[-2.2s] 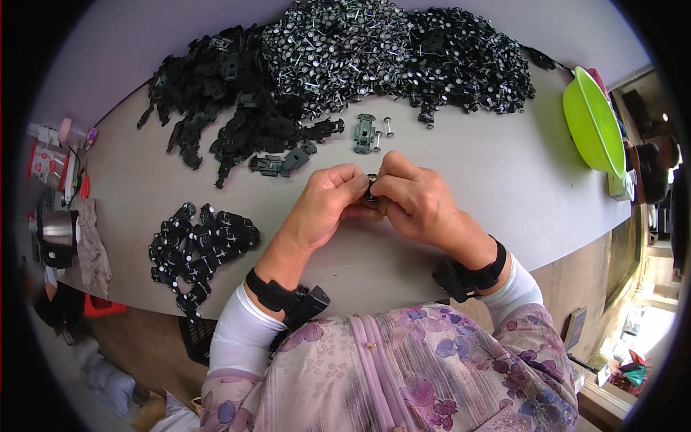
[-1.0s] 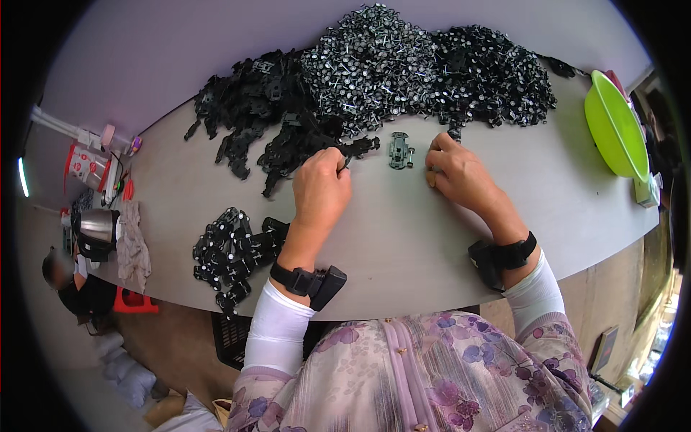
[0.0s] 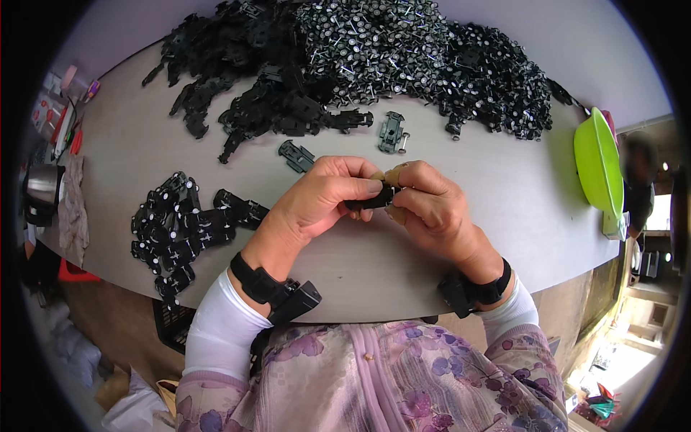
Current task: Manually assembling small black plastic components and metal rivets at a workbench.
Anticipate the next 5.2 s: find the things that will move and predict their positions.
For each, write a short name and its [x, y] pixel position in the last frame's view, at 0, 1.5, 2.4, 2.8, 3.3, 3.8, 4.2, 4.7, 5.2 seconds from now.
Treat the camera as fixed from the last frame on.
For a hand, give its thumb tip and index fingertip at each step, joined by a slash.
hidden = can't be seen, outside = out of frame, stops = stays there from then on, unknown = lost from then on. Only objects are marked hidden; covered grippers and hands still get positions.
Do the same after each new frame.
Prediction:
black toy car chassis: [369, 197] [378, 190] [382, 188] [384, 193] [271, 226] [219, 208] hidden hidden hidden
pile of wheeled black chassis: [176, 232] [176, 232] [176, 232] [176, 232] [176, 232] [144, 240] [142, 268] [117, 242] [137, 291]
metal axle with wheels: hidden [431, 169] [387, 184] [386, 190] [285, 229] hidden hidden hidden hidden
left hand: [378, 181]/[382, 187] [370, 187]/[384, 173] [375, 163]/[389, 179] [385, 173]/[385, 190] [277, 226]/[261, 226] [217, 192]/[190, 159] [165, 260]/[151, 247] [162, 202]/[151, 175] [137, 283]/[123, 268]
right hand: [393, 205]/[398, 202] [447, 168]/[436, 160] [395, 200]/[393, 190] [398, 201]/[392, 187] [416, 162]/[407, 143] [402, 163]/[400, 143] stops

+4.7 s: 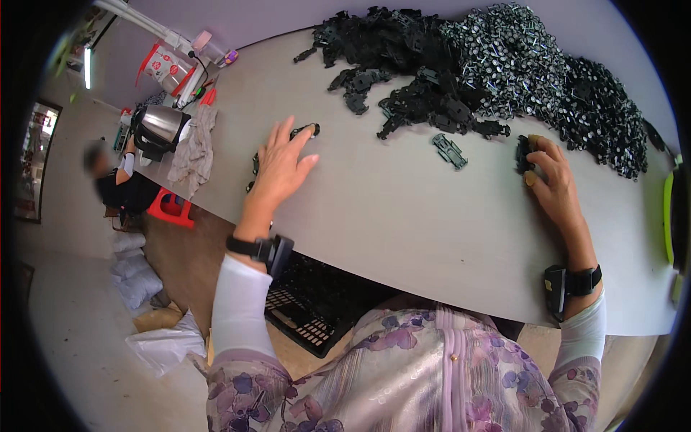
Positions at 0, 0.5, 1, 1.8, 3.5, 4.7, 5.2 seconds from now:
black toy car chassis: [449, 151] [449, 151] [449, 151] [494, 164] [501, 153] [492, 183] [502, 181]
pile of wheeled black chassis: [257, 173] [251, 228] hidden hidden hidden hidden hidden
metal axle with wheels: hidden hidden [535, 167] [543, 173] [524, 171] [527, 176] [519, 185]
left hand: [308, 157]/[302, 131] [252, 223]/[241, 206] [415, 180]/[417, 161] [494, 177]/[494, 163] [503, 160]/[503, 153] [499, 181]/[494, 184] [504, 173]/[508, 173]
right hand: [532, 176]/[532, 159] [533, 173]/[534, 156] [527, 176]/[526, 156] [540, 184]/[541, 171] [518, 185]/[520, 170] [527, 188]/[523, 175] [512, 204]/[519, 189]

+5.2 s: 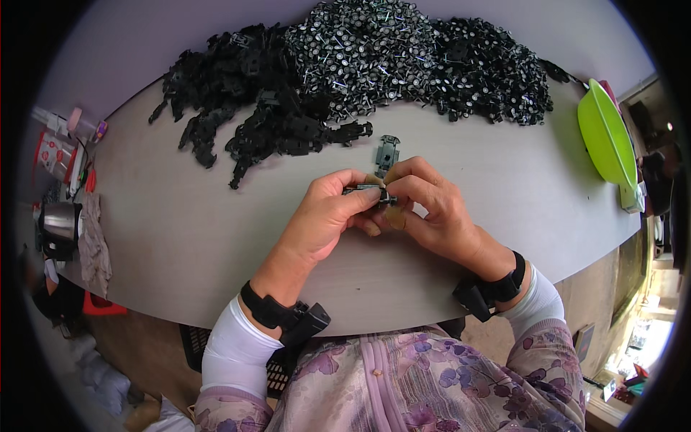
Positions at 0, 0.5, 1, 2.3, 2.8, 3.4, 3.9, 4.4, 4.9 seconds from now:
black toy car chassis: [369, 195] [374, 201] [379, 196] [383, 196] [385, 213] [316, 235] [221, 237] stops
black toy car chassis: [387, 156] [387, 156] [387, 156] [387, 156] [387, 156] [386, 157] [372, 176] [342, 172] [365, 187]
metal axle with wheels: hidden hidden [456, 116] [392, 194] [387, 212] [330, 235] hidden hidden hidden
left hand: [372, 183]/[379, 179] [368, 185]/[378, 196] [369, 186]/[375, 188] [368, 178]/[388, 189] [378, 188]/[378, 208] [316, 229]/[290, 227] [302, 179]/[294, 163] [328, 179]/[331, 160] [349, 182]/[357, 174]
right hand: [393, 211]/[394, 195] [393, 215]/[401, 213] [451, 129]/[451, 118] [402, 206]/[408, 200] [392, 230]/[407, 223] [402, 182]/[392, 164] [384, 144]/[375, 128] [406, 124]/[385, 108] [405, 137]/[383, 123]

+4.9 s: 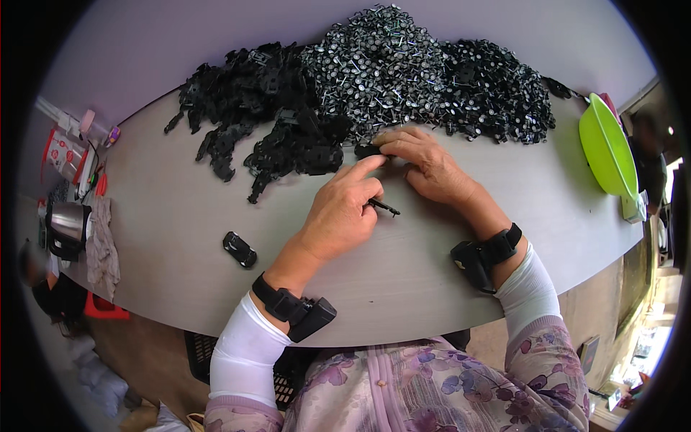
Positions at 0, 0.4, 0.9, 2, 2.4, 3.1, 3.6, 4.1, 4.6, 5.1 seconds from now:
black toy car chassis: [380, 205] [369, 193] [371, 198] [380, 196] [390, 205] [381, 212] [391, 217] [400, 223] [386, 215] [388, 218]
black toy car chassis: [370, 151] [390, 156] [356, 160] stops
metal axle with wheels: hidden hidden hidden [478, 154] [473, 154] [421, 213] [407, 216] [406, 222] [398, 218] [401, 218]
metal axle with wheels: hidden hidden hidden hidden hidden hidden hidden hidden [502, 150] [470, 176]
left hand: [364, 200]/[373, 193] [350, 192]/[361, 184] [356, 199]/[368, 194] [377, 205]/[383, 196] [387, 200]/[388, 204] [380, 199]/[380, 196] [391, 204]/[396, 216] [399, 209]/[401, 222] [382, 203]/[390, 205] [379, 198]/[389, 205]
right hand: [417, 158]/[397, 144] [415, 165]/[406, 153] [439, 164]/[440, 148] [479, 160]/[478, 152] [471, 159]/[476, 154] [423, 221]/[424, 207] [416, 232]/[414, 222] [410, 235]/[412, 229] [502, 153]/[500, 148] [483, 176]/[483, 170]

